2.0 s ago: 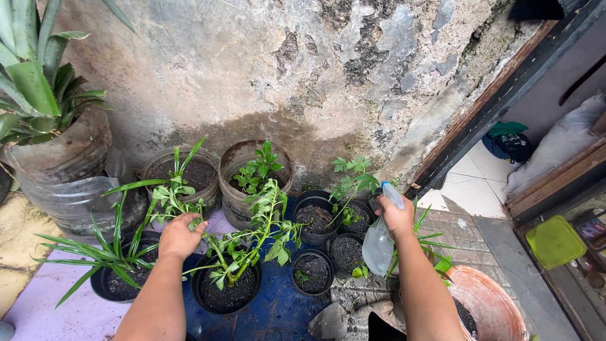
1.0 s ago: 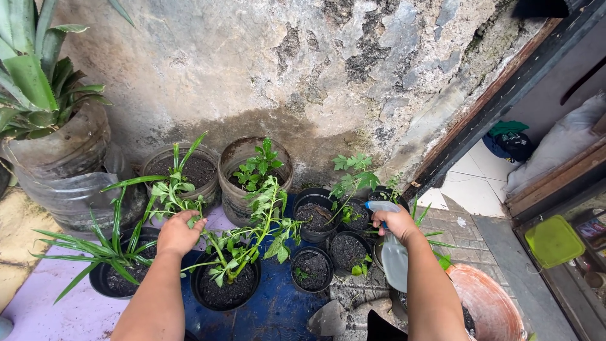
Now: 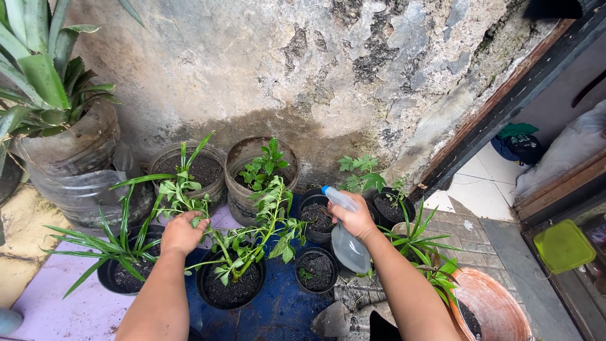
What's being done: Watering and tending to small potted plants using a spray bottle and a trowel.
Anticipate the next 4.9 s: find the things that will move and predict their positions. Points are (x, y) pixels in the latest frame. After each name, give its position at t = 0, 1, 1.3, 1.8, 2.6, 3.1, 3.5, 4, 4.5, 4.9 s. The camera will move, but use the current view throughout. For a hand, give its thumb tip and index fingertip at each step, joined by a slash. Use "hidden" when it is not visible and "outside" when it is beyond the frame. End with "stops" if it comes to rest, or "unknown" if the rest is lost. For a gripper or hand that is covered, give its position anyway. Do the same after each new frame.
translucent spray bottle with blue nozzle: (347, 235) (333, 237) (325, 238) (285, 251) (167, 244) (168, 244) (168, 248) (180, 248) (206, 240) (201, 236)
left hand: (206, 222)/(202, 216) (208, 222)/(205, 216) (244, 224)/(246, 214) (296, 250)/(279, 211) (171, 207)/(165, 208) (171, 207)/(164, 209) (176, 214)/(168, 219) (194, 220)/(191, 222) (221, 212)/(221, 209) (213, 210)/(213, 206)
right hand: (328, 211)/(328, 209) (314, 209)/(313, 208) (307, 210)/(307, 209) (265, 208)/(279, 205) (315, 226)/(315, 203) (318, 229)/(316, 211) (318, 232)/(317, 215) (321, 232)/(320, 216) stops

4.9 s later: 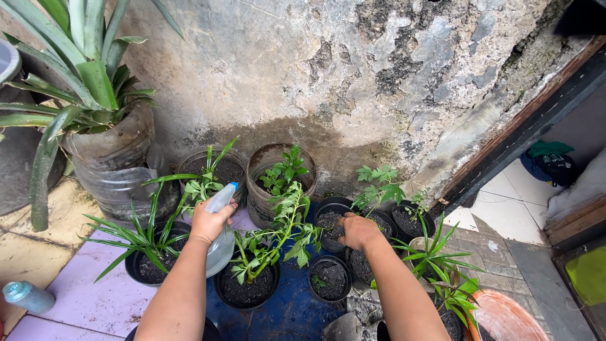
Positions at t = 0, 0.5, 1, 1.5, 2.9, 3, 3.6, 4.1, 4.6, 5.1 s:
translucent spray bottle with blue nozzle: (221, 234) (223, 235) (219, 235) (219, 236) (228, 231) (230, 230) (236, 233) (229, 229) (298, 218) (386, 231)
left hand: (234, 209)/(234, 206) (238, 210)/(238, 206) (237, 209)/(229, 208) (237, 209)/(231, 206) (249, 214)/(244, 210) (251, 214)/(246, 210) (260, 221)/(255, 219) (251, 211)/(244, 205) (319, 205)/(299, 179) (264, 207)/(254, 201)
right hand: (339, 240)/(338, 226) (340, 242)/(339, 229) (341, 242)/(339, 230) (339, 242)/(338, 230) (341, 242)/(339, 230) (340, 242)/(339, 230) (341, 242)/(340, 231) (338, 239)/(336, 227) (289, 223)/(294, 198) (378, 204)/(385, 195)

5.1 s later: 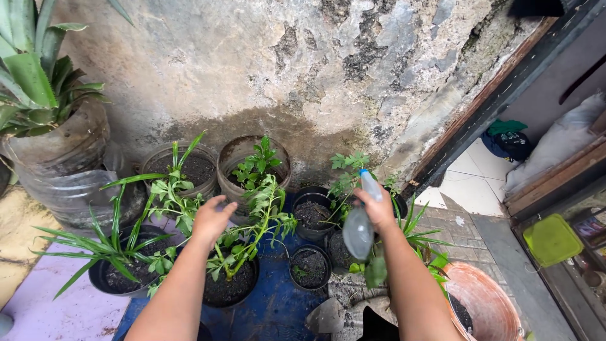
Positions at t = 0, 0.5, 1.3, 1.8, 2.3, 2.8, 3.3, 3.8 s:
translucent spray bottle with blue nozzle: (361, 219) (371, 222) (398, 243) (404, 245) (401, 238) (403, 255) (399, 248) (396, 240)
left hand: (238, 205)/(227, 200) (223, 204)/(214, 201) (274, 226)/(275, 224) (256, 217)/(255, 213) (258, 219)/(256, 215) (253, 216)/(252, 213) stops
right hand: (352, 193)/(358, 183) (374, 193)/(378, 187) (397, 211)/(398, 206) (399, 212)/(400, 209) (396, 206)/(396, 208) (382, 229)/(381, 233) (385, 219)/(384, 218) (394, 208)/(393, 206)

